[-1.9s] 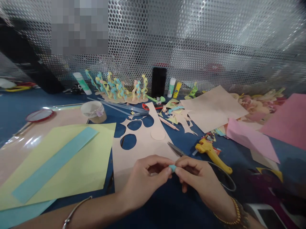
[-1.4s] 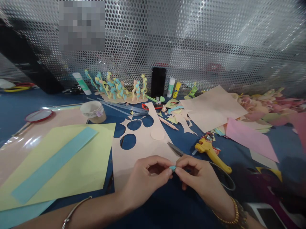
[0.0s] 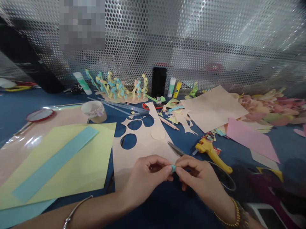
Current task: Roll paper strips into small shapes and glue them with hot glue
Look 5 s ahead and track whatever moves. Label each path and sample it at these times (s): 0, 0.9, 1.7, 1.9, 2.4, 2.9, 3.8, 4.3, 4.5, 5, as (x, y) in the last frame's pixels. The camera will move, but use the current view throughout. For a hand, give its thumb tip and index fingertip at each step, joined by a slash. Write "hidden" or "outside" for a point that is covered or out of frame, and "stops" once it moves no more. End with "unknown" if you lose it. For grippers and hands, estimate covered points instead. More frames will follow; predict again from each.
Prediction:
left hand: (174, 168)/(174, 170) (174, 169)/(174, 171) (173, 167)/(174, 168) (173, 166)/(174, 164) (173, 171)/(178, 161) (172, 166)/(171, 152) (172, 165)/(172, 163) (173, 167)/(171, 173) (171, 165)/(173, 172) (172, 165)/(175, 172)
right hand: (174, 169)/(173, 174) (173, 171)/(174, 175) (173, 169)/(173, 174) (175, 165)/(172, 173) (174, 166)/(171, 171) (174, 165)/(174, 170) (175, 164)/(175, 171) (175, 165)/(174, 172) (176, 163)/(175, 171) (176, 162)/(176, 170)

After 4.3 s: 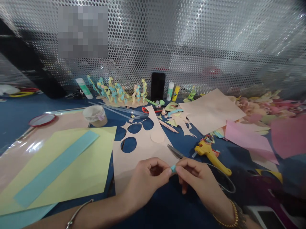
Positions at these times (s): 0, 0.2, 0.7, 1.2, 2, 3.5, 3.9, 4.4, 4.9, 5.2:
left hand: (173, 169)/(170, 175) (171, 167)/(173, 175) (171, 168)/(175, 174) (170, 168)/(171, 176) (171, 168)/(173, 174) (172, 170)/(173, 177) (173, 170)/(175, 167) (174, 172)/(175, 164) stops

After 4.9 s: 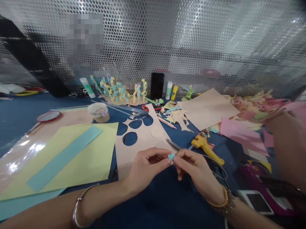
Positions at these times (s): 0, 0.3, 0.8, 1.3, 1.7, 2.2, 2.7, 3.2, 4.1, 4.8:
small blue folded paper star: (171, 156) (171, 156) (171, 160) (170, 159) (171, 160) (173, 162) (174, 164) (172, 160) stops
left hand: (172, 162)/(172, 153) (171, 159)/(173, 154) (173, 163)/(174, 156) (172, 163)/(171, 152) (173, 162)/(174, 156) (173, 162)/(175, 156) (174, 164)/(174, 160) (174, 165)/(172, 154) (174, 165)/(175, 158) (175, 166)/(175, 158)
right hand: (173, 156)/(174, 164) (175, 156)/(173, 157) (175, 160)/(173, 160) (176, 160)/(174, 160) (176, 160)/(173, 160) (176, 161)/(175, 161) (177, 161)/(176, 165) (177, 159)/(173, 159) (177, 161)/(176, 163) (176, 161)/(175, 162)

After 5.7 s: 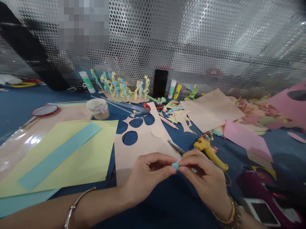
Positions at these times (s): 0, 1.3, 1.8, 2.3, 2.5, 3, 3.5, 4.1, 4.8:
left hand: (178, 170)/(177, 164) (176, 168)/(174, 164) (177, 169)/(176, 166) (174, 167)/(175, 168) (173, 168)/(175, 169) (172, 167)/(175, 170) (171, 167)/(175, 168) (171, 169)/(177, 172) (171, 165)/(175, 165)
right hand: (179, 167)/(179, 168) (181, 166)/(179, 166) (182, 166)/(181, 170) (181, 164)/(179, 169) (181, 165)/(179, 171) (182, 168)/(180, 173) (183, 167)/(180, 171) (183, 168)/(181, 173) (183, 169)/(182, 171)

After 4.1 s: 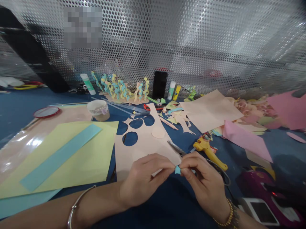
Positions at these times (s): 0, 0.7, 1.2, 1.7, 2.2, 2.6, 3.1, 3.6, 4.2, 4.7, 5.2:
left hand: (170, 168)/(177, 171) (170, 164)/(174, 165) (170, 165)/(176, 165) (170, 166)/(176, 168) (172, 168)/(174, 167) (170, 166)/(176, 167) (170, 166)/(175, 165) (171, 167)/(176, 167) (171, 166)/(176, 169) (170, 165)/(176, 167) (171, 166)/(176, 167)
right hand: (183, 168)/(181, 173) (182, 168)/(181, 170) (182, 165)/(178, 166) (182, 166)/(179, 169) (183, 165)/(180, 167) (184, 166)/(181, 167) (183, 165)/(178, 165) (182, 164)/(179, 168) (182, 164)/(179, 170) stops

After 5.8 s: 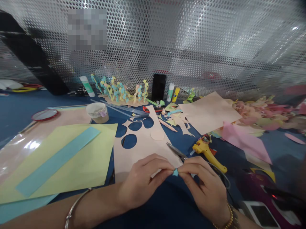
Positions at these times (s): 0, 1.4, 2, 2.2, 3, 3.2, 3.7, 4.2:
left hand: (169, 170)/(175, 171) (168, 169)/(174, 169) (167, 169)/(174, 170) (168, 171)/(174, 170) (167, 171)/(174, 172) (166, 171)/(173, 174) (167, 176)/(173, 180) (167, 173)/(174, 175)
right hand: (182, 170)/(179, 174) (183, 173)/(179, 173) (184, 171)/(180, 169) (183, 172)/(178, 172) (181, 173)/(176, 174) (182, 174)/(177, 176) (183, 179)/(176, 182) (182, 176)/(177, 178)

